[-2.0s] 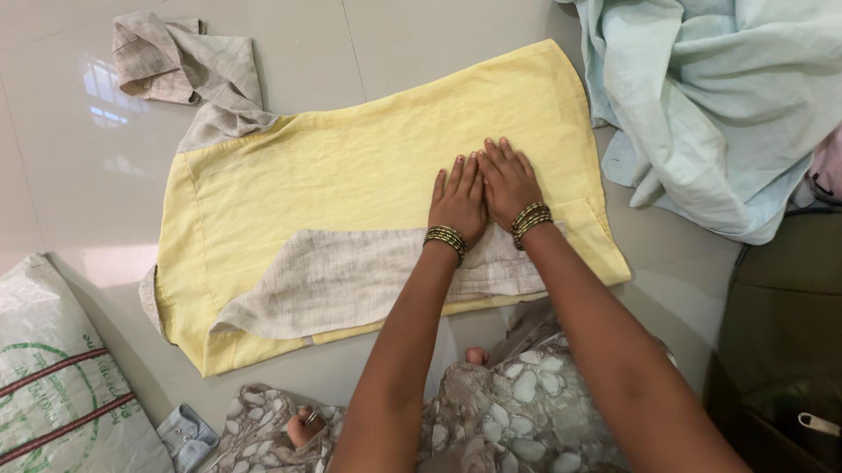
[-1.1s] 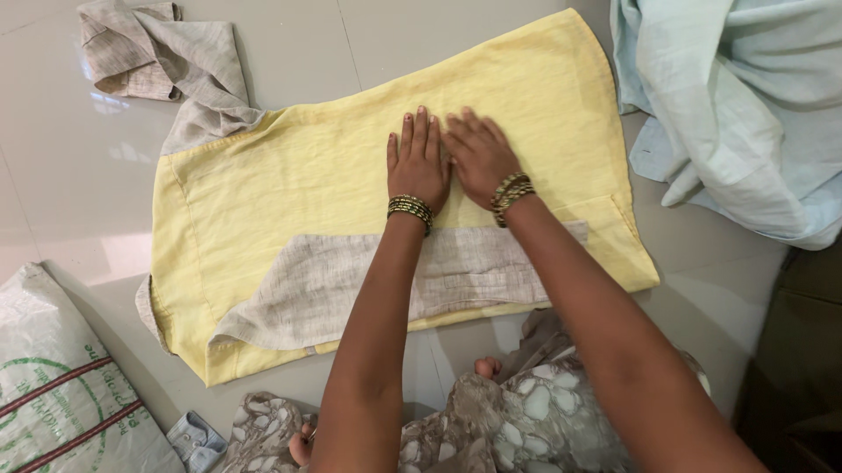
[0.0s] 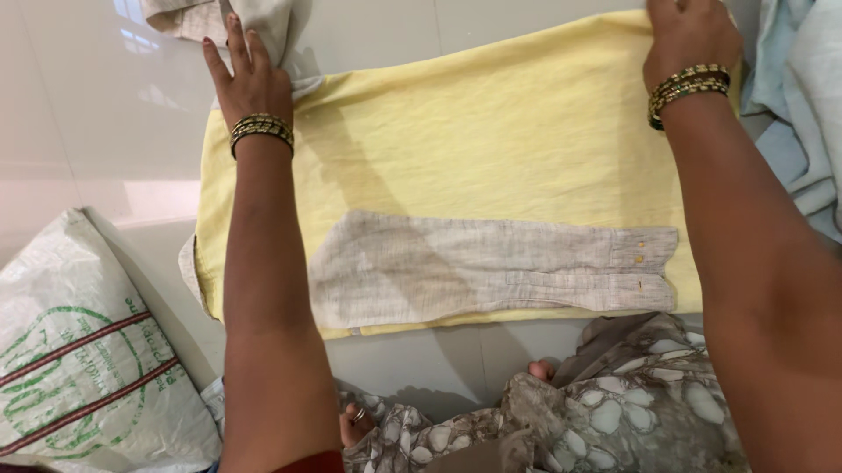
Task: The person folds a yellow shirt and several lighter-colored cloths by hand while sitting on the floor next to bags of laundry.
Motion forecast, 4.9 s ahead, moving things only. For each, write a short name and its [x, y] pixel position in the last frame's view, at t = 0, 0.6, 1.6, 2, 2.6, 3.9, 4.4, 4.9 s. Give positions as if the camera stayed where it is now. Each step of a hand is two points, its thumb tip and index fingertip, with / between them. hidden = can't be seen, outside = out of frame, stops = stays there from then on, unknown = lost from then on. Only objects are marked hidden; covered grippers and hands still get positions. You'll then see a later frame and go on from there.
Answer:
yellow shirt with grey-beige sleeves: [454, 191] [462, 250] [459, 245] [466, 251] stops
left hand: [278, 85]/[271, 89] [288, 252]/[287, 256] [523, 239]/[515, 200] [540, 207]/[533, 171] [528, 212]/[507, 167] [528, 208]/[509, 163] [435, 204]/[413, 165] [396, 209]/[350, 176]
right hand: [672, 28]/[665, 22] [697, 190]/[686, 193] [548, 209]/[545, 180] [563, 187]/[562, 156] [624, 177]/[680, 137] [542, 195]/[555, 153] [513, 190]/[527, 150] [458, 204]/[474, 157]

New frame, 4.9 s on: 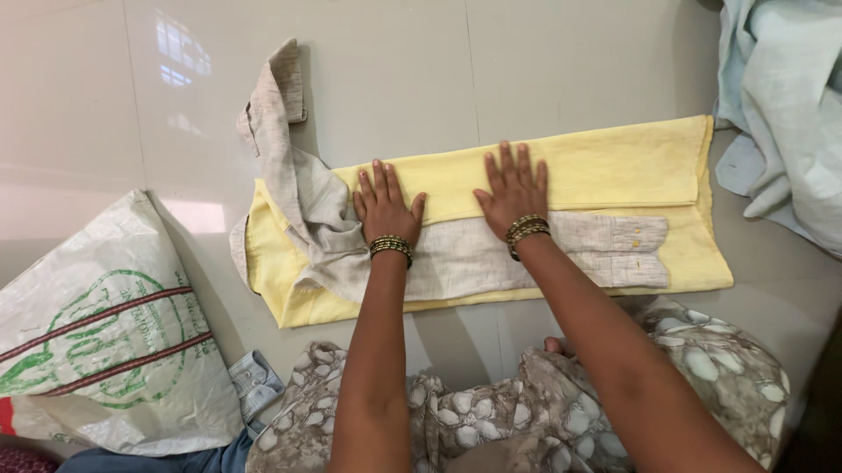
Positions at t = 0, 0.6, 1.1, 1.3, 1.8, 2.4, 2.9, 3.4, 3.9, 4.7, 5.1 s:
yellow shirt with grey-beige sleeves: [474, 221] [474, 221] [474, 221] [474, 221] [474, 221] [474, 221] [474, 221] [460, 232] [475, 230] [479, 221] [486, 220]
left hand: [422, 192]/[385, 163] [478, 198]/[463, 164] [476, 197]/[455, 164] [512, 189]/[493, 155] [539, 195]/[522, 153] [360, 262]/[333, 242] [333, 174]/[277, 158] [228, 197]/[231, 186] [314, 285]/[308, 271] [324, 228]/[322, 217] [372, 206]/[362, 182]
right hand: [475, 189]/[488, 151] [489, 192]/[494, 158] [573, 189]/[604, 147] [612, 175]/[649, 138] [603, 168]/[646, 133] [527, 274]/[544, 206] [475, 299]/[476, 227] [455, 292]/[462, 224] [471, 274]/[484, 209] [473, 244]/[479, 223] [384, 206]/[367, 192]

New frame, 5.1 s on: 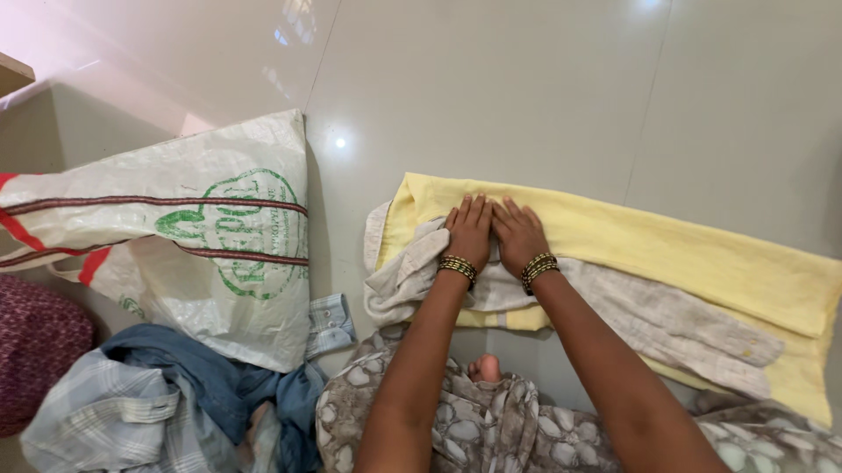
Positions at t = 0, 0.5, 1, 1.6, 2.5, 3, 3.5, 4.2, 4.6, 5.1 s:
yellow shirt with grey-beige sleeves: [579, 273] [579, 273] [579, 273] [579, 273] [579, 273] [579, 273] [579, 273] [596, 297] [596, 284] [628, 320]
left hand: [486, 225]/[488, 201] [466, 220]/[461, 194] [451, 213]/[422, 185] [457, 213]/[423, 185] [514, 228]/[498, 200] [560, 260]/[560, 223] [634, 289]/[641, 255] [461, 305]/[448, 248] [415, 284]/[412, 275] [534, 391]/[528, 389]
right hand: [502, 230]/[491, 211] [483, 220]/[487, 200] [480, 218]/[498, 189] [472, 217]/[489, 187] [560, 248]/[579, 223] [621, 272]/[657, 246] [663, 281]/[698, 259] [726, 337]/[757, 324] [700, 368]/[710, 343] [619, 416]/[602, 348]

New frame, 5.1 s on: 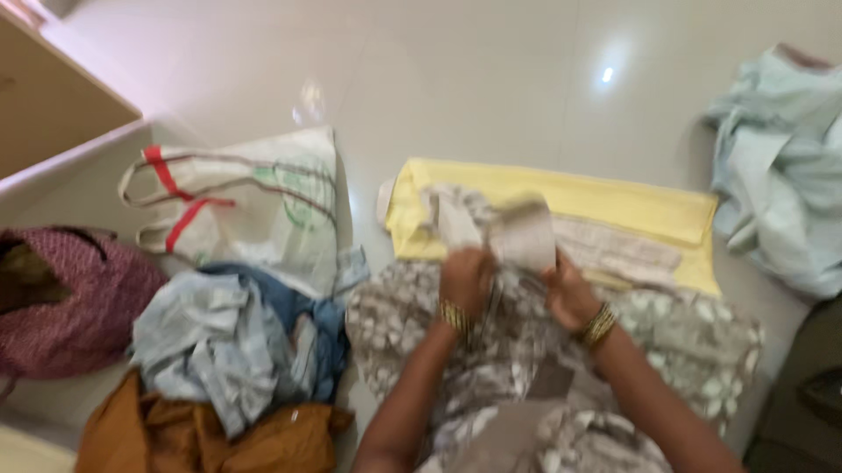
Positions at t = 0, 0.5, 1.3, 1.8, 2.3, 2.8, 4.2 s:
left hand: [491, 265]/[487, 265] [539, 331]/[540, 283] [519, 326]/[515, 315] [516, 319]/[514, 310] [545, 346]/[553, 336] [480, 255]/[459, 229] [461, 197]/[454, 182]
right hand: [546, 271]/[539, 246] [546, 306]/[539, 296] [575, 292]/[564, 275] [569, 325]/[558, 297] [571, 358]/[571, 305] [602, 221]/[605, 211] [684, 202]/[685, 199]

